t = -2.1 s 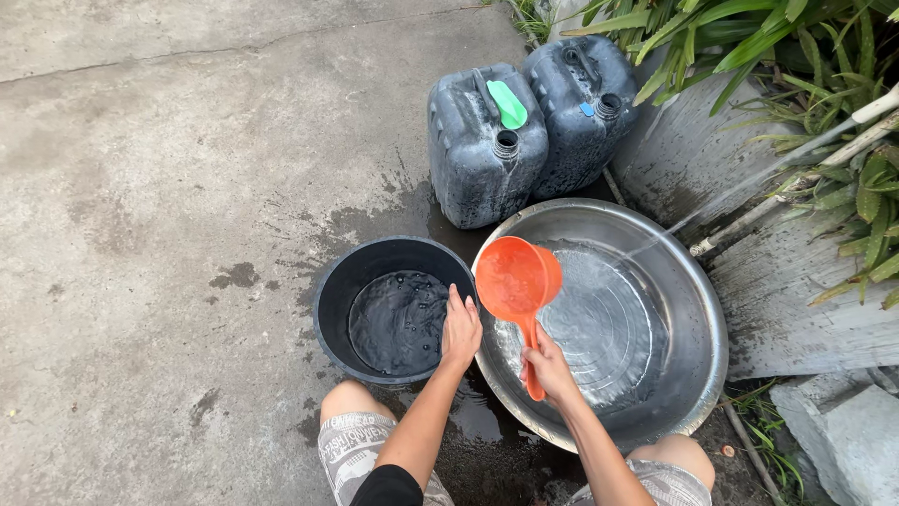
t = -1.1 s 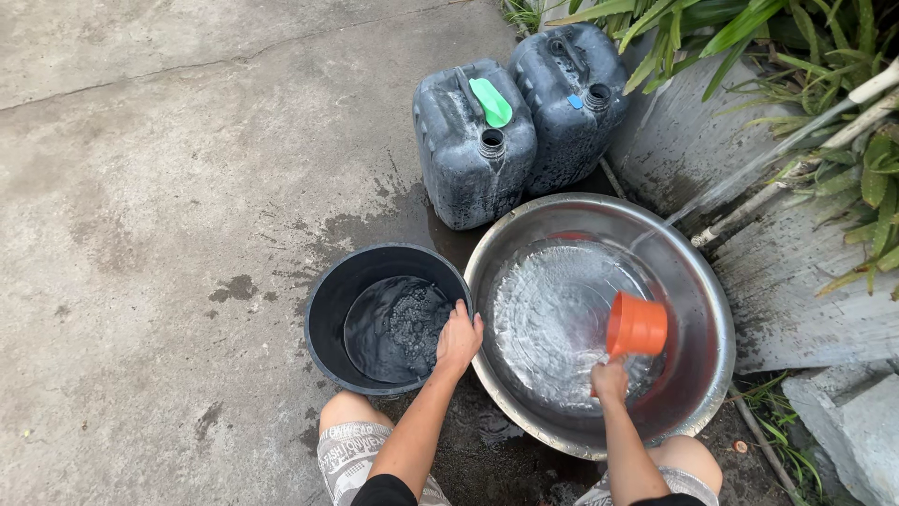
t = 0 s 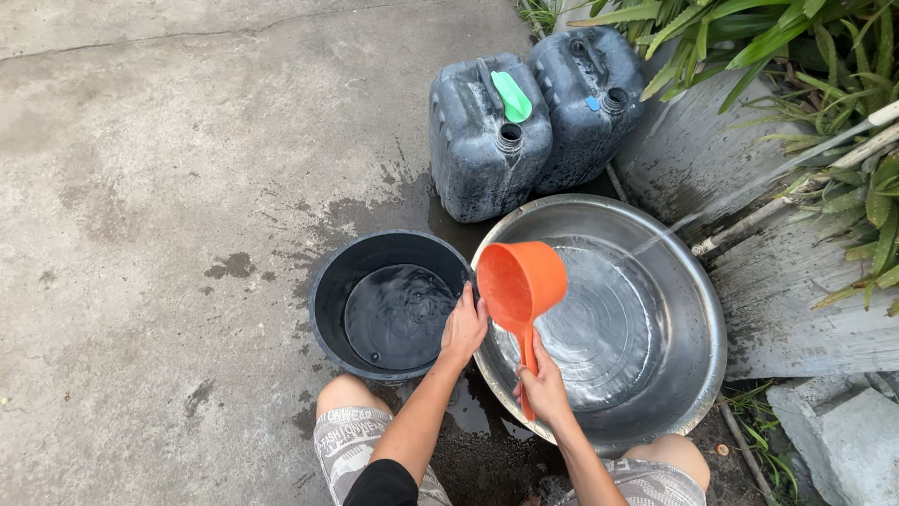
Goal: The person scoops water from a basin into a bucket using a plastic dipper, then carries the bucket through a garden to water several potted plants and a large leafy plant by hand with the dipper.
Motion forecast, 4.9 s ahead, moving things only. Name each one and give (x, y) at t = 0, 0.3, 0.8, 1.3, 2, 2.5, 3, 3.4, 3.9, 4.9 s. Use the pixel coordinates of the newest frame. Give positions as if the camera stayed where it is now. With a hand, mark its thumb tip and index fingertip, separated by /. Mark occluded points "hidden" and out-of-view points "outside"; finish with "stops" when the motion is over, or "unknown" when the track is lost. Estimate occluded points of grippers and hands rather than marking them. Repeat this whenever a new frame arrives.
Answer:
orange plastic dipper: (521, 287) (489, 278) (604, 311) (555, 300) (507, 283) (492, 280) (635, 317) (514, 313) (510, 280) (624, 305)
left hand: (481, 302)/(464, 283) (471, 299)/(465, 286) (468, 305)/(458, 294) (469, 303)/(458, 288) (463, 297)/(450, 285) (467, 302)/(440, 278) (469, 305)/(450, 279) (469, 305)/(451, 279) (470, 293)/(450, 279) (470, 300)/(455, 286)
right hand: (518, 368)/(533, 327) (505, 364)/(515, 316) (585, 360)/(596, 341) (541, 341)/(544, 326) (507, 361)/(517, 325) (507, 365)/(513, 325) (596, 344)/(609, 340) (522, 349)/(520, 340) (514, 354)/(522, 316) (598, 339)/(610, 326)

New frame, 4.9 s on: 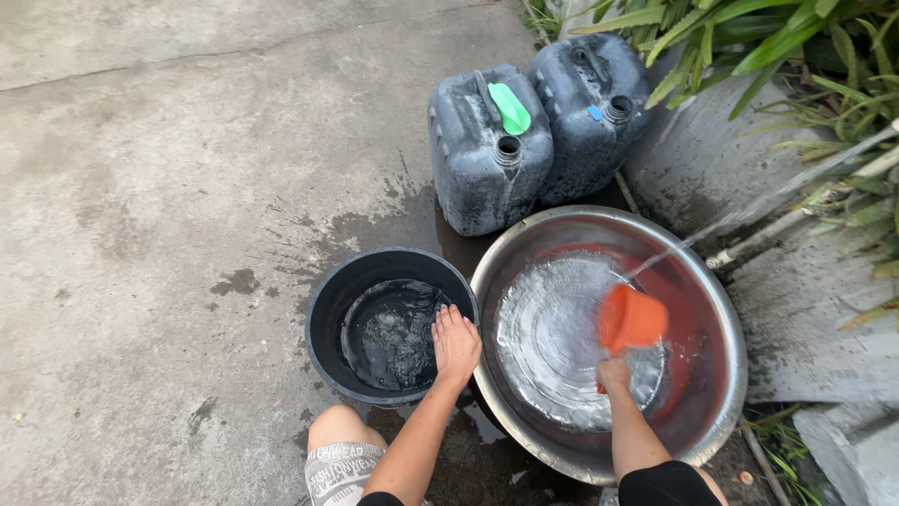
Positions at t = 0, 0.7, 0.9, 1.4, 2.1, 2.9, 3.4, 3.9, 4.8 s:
orange plastic dipper: (631, 320) (531, 325) (526, 302) (462, 301) (612, 299) (522, 322) (460, 293) (665, 341) (533, 306)
right hand: (603, 357)/(617, 342) (541, 390)/(536, 370) (536, 379)/(539, 340) (500, 387)/(502, 341) (591, 346)/(605, 326) (534, 396)/(537, 361) (491, 374)/(494, 331) (626, 373)/(649, 357) (544, 380)/(540, 347)

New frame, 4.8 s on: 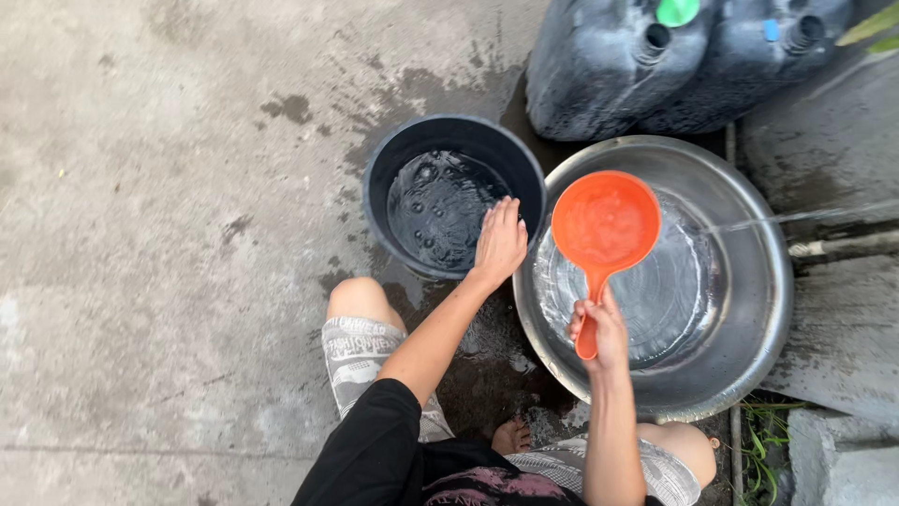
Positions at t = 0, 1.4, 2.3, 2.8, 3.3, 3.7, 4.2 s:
orange plastic dipper: (605, 229) (505, 217) (539, 238) (463, 446) outside outside outside
black plastic bucket: (454, 197) (446, 188) (475, 183) (483, 308) outside outside outside
left hand: (522, 223)/(514, 200) (487, 225)/(481, 229) (505, 182)/(498, 189) (511, 356)/(503, 353) outside outside outside
right hand: (588, 303)/(593, 272) (501, 276)/(496, 255) (548, 310)/(530, 303) outside/(418, 476) outside outside outside

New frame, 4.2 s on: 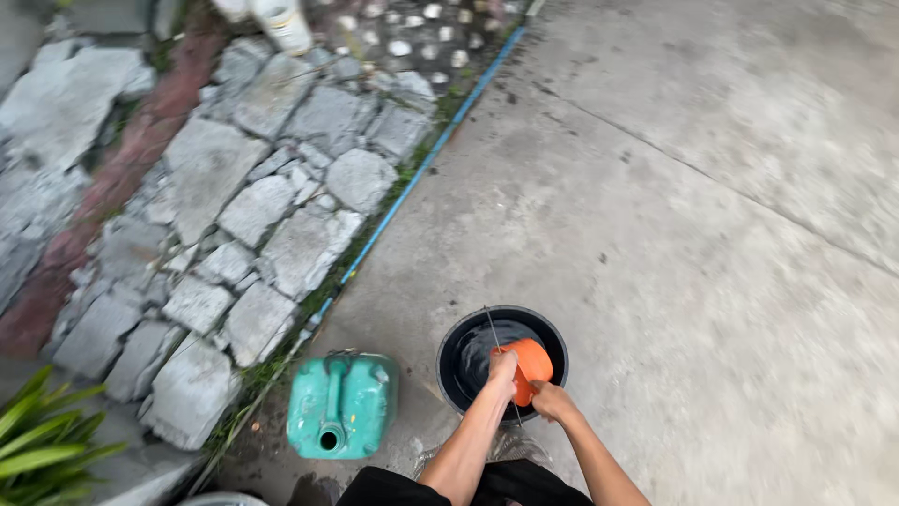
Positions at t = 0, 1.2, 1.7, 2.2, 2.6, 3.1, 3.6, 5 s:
orange plastic dipper: (528, 368) (185, 113) (60, 53) outside outside outside outside outside
black plastic bucket: (501, 364) (186, 141) (63, 83) outside outside stops
left hand: (513, 347)/(512, 348) (182, 106)/(192, 113) (41, 57)/(49, 66) outside outside outside outside outside
right hand: (534, 396)/(528, 379) (202, 116)/(205, 118) (85, 45)/(93, 50) outside/(17, 4) outside (11, 54)/(10, 51) outside outside

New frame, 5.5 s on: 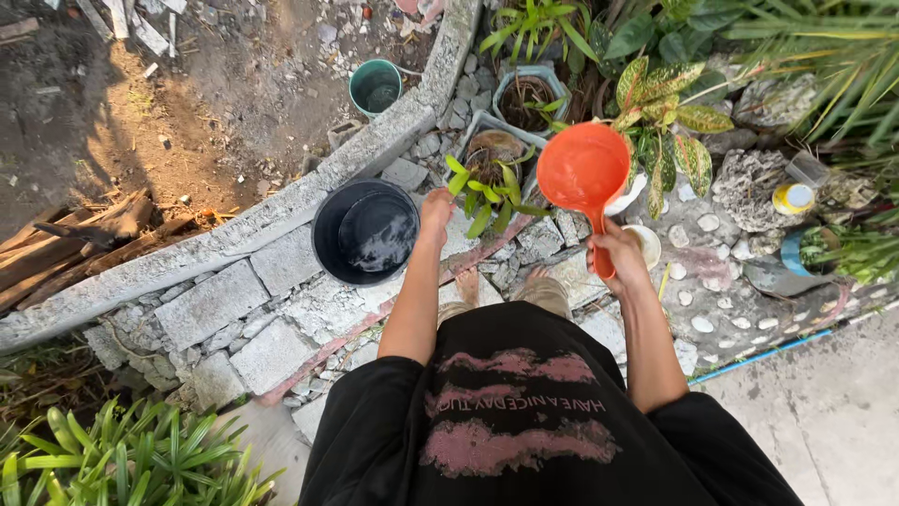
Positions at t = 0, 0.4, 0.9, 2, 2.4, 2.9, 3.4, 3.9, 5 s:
orange plastic dipper: (584, 171) (606, 167) (599, 134) (482, 159) (383, 210) (368, 239) (416, 223) (573, 135) (651, 48)
left hand: (449, 192)/(451, 184) (476, 178)/(481, 177) (483, 177)/(484, 172) (448, 213)/(434, 213) (399, 254)/(385, 256) (366, 274)/(363, 269) (375, 235)/(378, 233) (509, 158)/(512, 152) (511, 124)/(504, 122)
right hand: (595, 236)/(590, 214) (604, 233)/(602, 206) (615, 205)/(609, 174) (535, 213)/(521, 185) (427, 231)/(413, 210) (391, 254)/(386, 250) (459, 260)/(450, 249) (580, 195)/(577, 176) (645, 109)/(642, 88)

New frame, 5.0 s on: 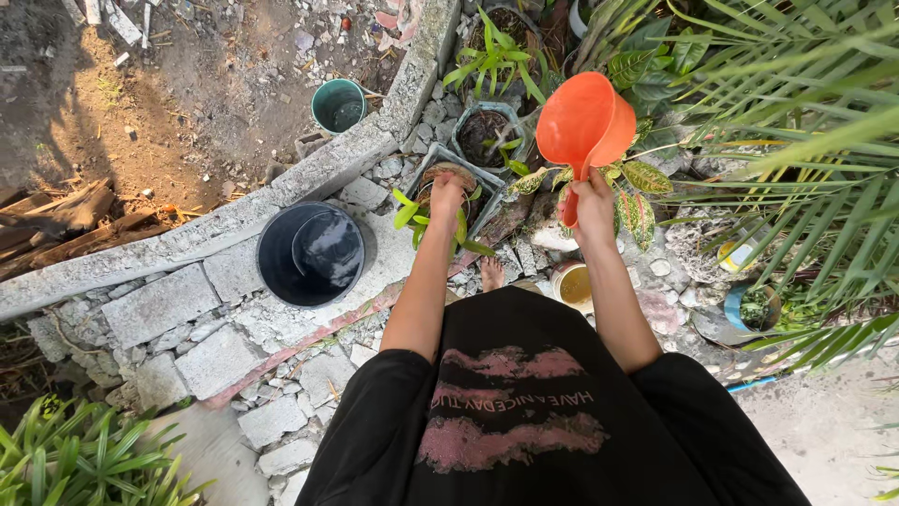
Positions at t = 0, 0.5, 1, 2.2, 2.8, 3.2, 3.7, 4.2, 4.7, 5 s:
orange plastic dipper: (584, 126) (613, 95) (532, 134) (330, 235) (323, 263) (376, 261) (587, 260) (713, 229) (653, 309) (665, 268)
left hand: (458, 174)/(454, 169) (452, 184)/(450, 178) (424, 197)/(427, 194) (329, 285)/(324, 279) (310, 299)/(310, 292) (343, 265)/(339, 261) (538, 234)/(538, 222) (581, 223)/(578, 212) (583, 209)/(583, 205) (583, 206)/(584, 201)
right hand: (575, 185)/(576, 161) (587, 168)/(608, 138) (543, 204)/(549, 173) (354, 271)/(350, 246) (351, 283)/(346, 273) (412, 319)/(409, 298) (563, 313)/(570, 294) (679, 279)/(684, 264) (642, 346)/(635, 335) (642, 286)/(637, 284)

